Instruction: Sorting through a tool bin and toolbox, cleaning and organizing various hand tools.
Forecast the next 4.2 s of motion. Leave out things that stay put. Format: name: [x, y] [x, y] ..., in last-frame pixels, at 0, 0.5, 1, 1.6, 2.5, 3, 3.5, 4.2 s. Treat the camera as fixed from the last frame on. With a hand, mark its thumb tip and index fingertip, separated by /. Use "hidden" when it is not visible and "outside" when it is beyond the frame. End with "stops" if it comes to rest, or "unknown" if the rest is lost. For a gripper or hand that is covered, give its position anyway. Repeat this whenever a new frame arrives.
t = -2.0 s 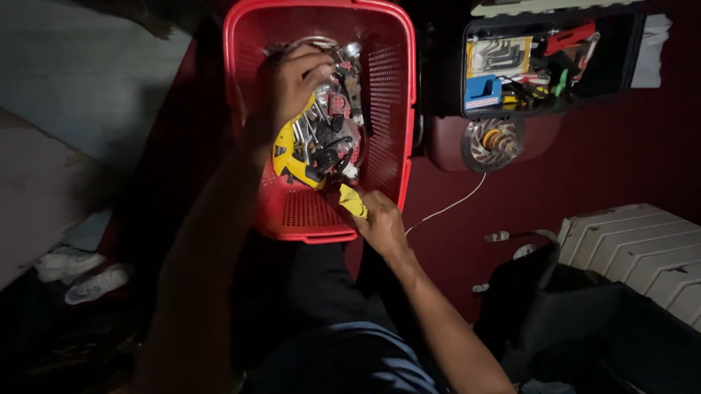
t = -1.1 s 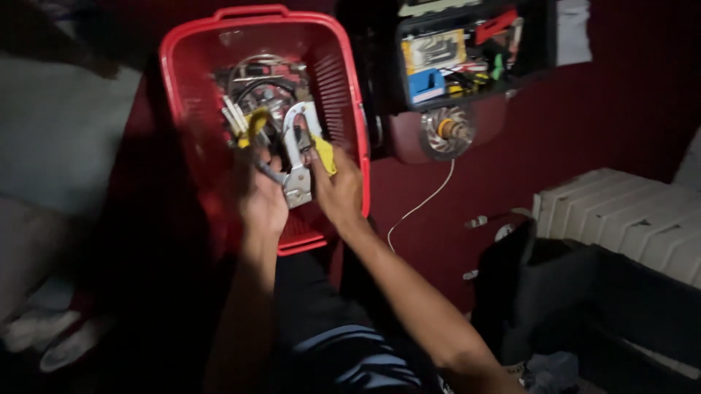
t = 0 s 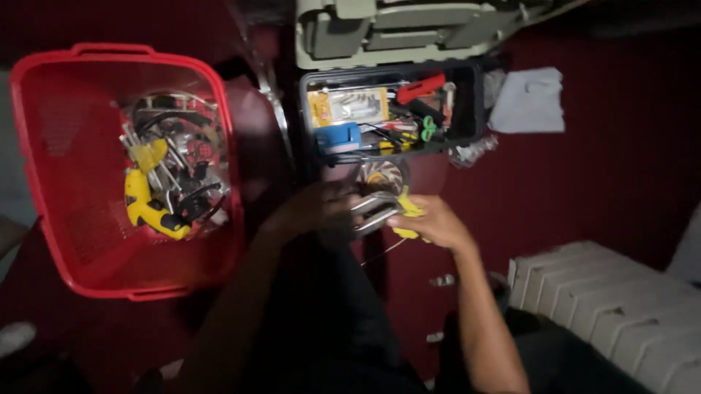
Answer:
yellow cleaning cloth: [407, 214] [458, 187] [454, 199] [382, 138] [373, 132] [361, 183] [198, 205] [159, 193]
silver staple gun: [370, 211] [418, 168] [384, 195] [362, 124] [363, 126] [65, 61] stops
yellow glue gun: [142, 208] [142, 208] [142, 208] [142, 208] [142, 208] [142, 208] [117, 169] [124, 175]
left hand: [357, 203]/[367, 195] [404, 174]/[403, 168] [396, 199]/[401, 190] [350, 184]/[358, 160] [335, 244]/[336, 231] [233, 224]/[226, 212] [144, 190]/[122, 161] [143, 168]/[128, 149]
right hand: [389, 215]/[390, 207] [441, 190]/[443, 178] [445, 202]/[437, 184] [379, 157]/[386, 122] [362, 148]/[376, 110] [357, 174]/[360, 169] [202, 203]/[194, 189] [158, 197]/[152, 184]

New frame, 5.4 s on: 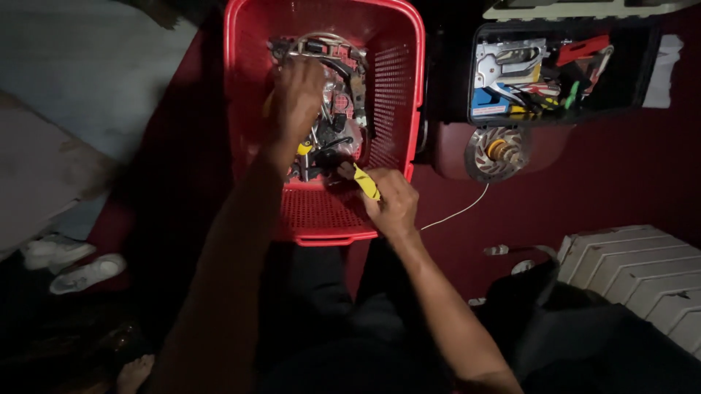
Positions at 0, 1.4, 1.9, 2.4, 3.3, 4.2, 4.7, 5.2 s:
yellow cleaning cloth: [367, 183] [369, 161] [379, 174] [379, 186] [359, 371] outside outside outside
yellow glue gun: [279, 115] [302, 82] stops
black-handled screwdriver: hidden hidden hidden [376, 98] [296, 302] [279, 334] [267, 343] [278, 359]
thin metal rod: hidden hidden [400, 152] [399, 160] [331, 341] outside outside hidden
left hand: [308, 87]/[311, 64] [361, 139]/[375, 128] [386, 102]/[388, 90] [378, 99]/[376, 88] [265, 296]/[269, 260] [246, 302]/[246, 274] [234, 313]/[235, 286] [251, 337]/[239, 297]
right hand: [364, 183]/[369, 175] [372, 147]/[369, 141] [378, 165]/[378, 160] [377, 179]/[374, 176] [356, 380]/[345, 361] outside/[345, 362] outside/[334, 388] outside/[336, 390]

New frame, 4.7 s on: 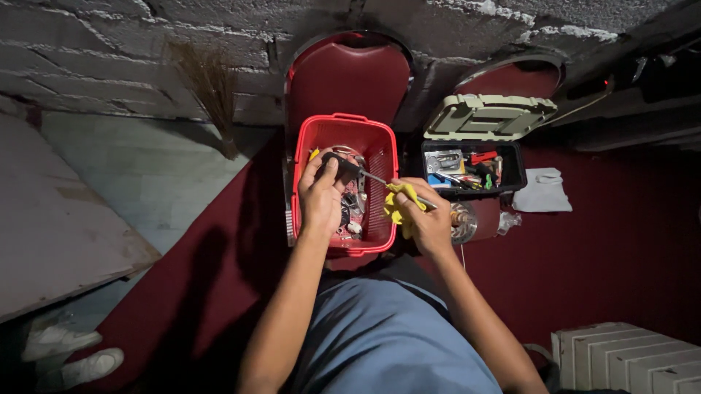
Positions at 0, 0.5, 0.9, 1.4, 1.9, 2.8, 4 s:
yellow cleaning cloth: [400, 205] [402, 205] [402, 199] [379, 198] [381, 166] [446, 233] [406, 231]
black-handled screwdriver: [354, 170] [363, 170] [364, 169] [349, 173] [357, 192] [419, 213] [406, 237]
left hand: [332, 161]/[331, 150] [347, 162]/[338, 148] [347, 163]/[335, 147] [342, 171]/[318, 150] [353, 185]/[359, 176] [399, 190]/[407, 197] [411, 239]/[408, 230]
right hand: [401, 196]/[394, 184] [390, 198]/[397, 177] [399, 190]/[400, 185] [382, 183]/[378, 193] [377, 163]/[383, 147] [437, 218]/[427, 216] [404, 217]/[398, 230]

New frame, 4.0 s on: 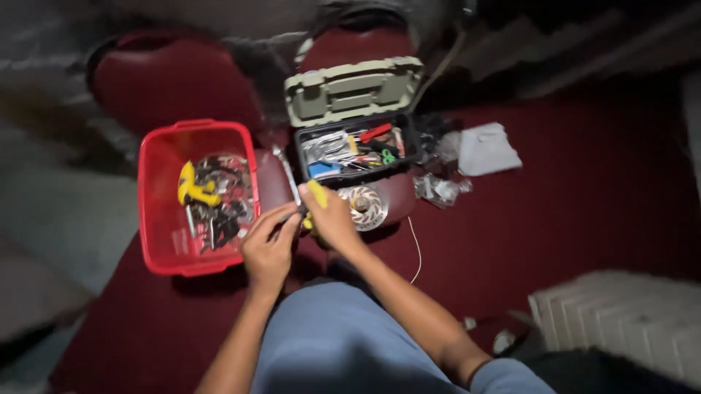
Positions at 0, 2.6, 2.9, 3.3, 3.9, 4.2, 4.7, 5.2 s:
yellow cleaning cloth: [315, 199] [484, 175] [464, 193] [437, 218] [362, 272] [299, 284] [221, 294] [189, 264]
black-handled screwdriver: [302, 209] hidden hidden hidden [338, 254] [279, 272] [176, 296] [172, 258]
right hand: [307, 186]/[309, 198] [475, 181]/[463, 193] [492, 194]/[477, 196] [434, 217]/[427, 230] [358, 275]/[356, 258] [291, 283]/[285, 270] [213, 281]/[203, 286] [179, 274]/[179, 254]

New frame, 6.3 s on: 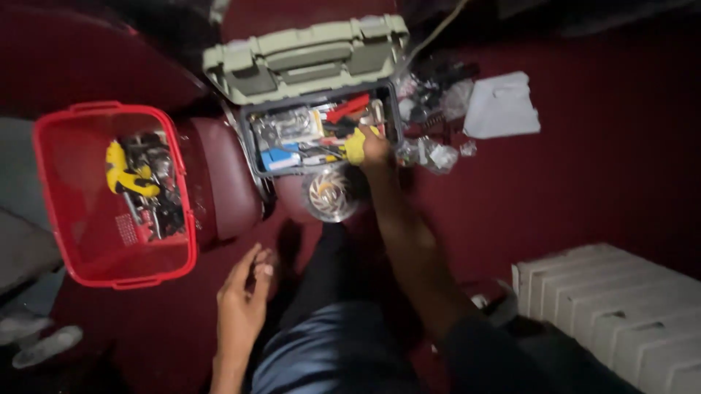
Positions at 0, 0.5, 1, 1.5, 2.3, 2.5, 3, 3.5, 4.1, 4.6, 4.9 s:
yellow cleaning cloth: [357, 146] [357, 126] [376, 159] [231, 248] [160, 189] [168, 185] [148, 182] [150, 184] [145, 192] [153, 195] [137, 212]
grey metal socket tube: [133, 208] [133, 208] [133, 208] [133, 208] [133, 208] [133, 208] [133, 208] [133, 208] [159, 108] [160, 129] [215, 198]
left hand: [263, 267]/[255, 246] [263, 258]/[254, 241] [273, 253]/[269, 233] [211, 276]/[205, 258] [163, 144]/[162, 135] [171, 142]/[168, 130] [171, 144]/[173, 127] [140, 131]/[134, 125] [129, 120]/[125, 121] [124, 151]/[124, 154] [149, 233]/[150, 221]
right hand: [361, 123]/[358, 127] [360, 105]/[358, 109] [396, 125]/[377, 124] [220, 254]/[210, 225] [153, 185]/[158, 171] [162, 181]/[170, 168] [139, 175]/[150, 164] [142, 178]/[151, 167] [135, 187]/[147, 177] [144, 193]/[152, 183] [114, 209]/[134, 188]

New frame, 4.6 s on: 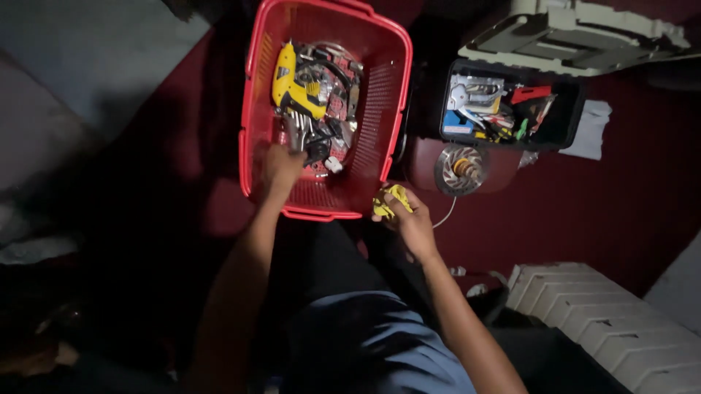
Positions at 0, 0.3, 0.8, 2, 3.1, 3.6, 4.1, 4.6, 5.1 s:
yellow cleaning cloth: [391, 201] [401, 216] [436, 237] [412, 247] [536, 128] [523, 131] [524, 149] [424, 215] [398, 231]
yellow glue gun: [289, 84] [289, 84] [289, 84] [289, 84] [289, 84] [289, 84] [289, 84] [290, 110] [306, 100]
grey metal socket tube: [294, 137] [390, 219] [401, 238] [363, 250] [536, 114] hidden hidden hidden hidden
left hand: [305, 156]/[297, 158] [389, 238]/[380, 227] [381, 248]/[388, 241] [351, 232]/[372, 241] [416, 213]/[415, 207] [402, 189]/[399, 183] [310, 151]/[322, 155] [303, 118]/[297, 118] [318, 108]/[293, 108]
right hand: [389, 199]/[383, 190] [387, 211]/[392, 194] [429, 220]/[420, 222] [401, 238]/[398, 241] [530, 131]/[540, 134] [529, 131]/[533, 138] [518, 151]/[531, 141] [419, 215]/[426, 207] [390, 231]/[397, 220]

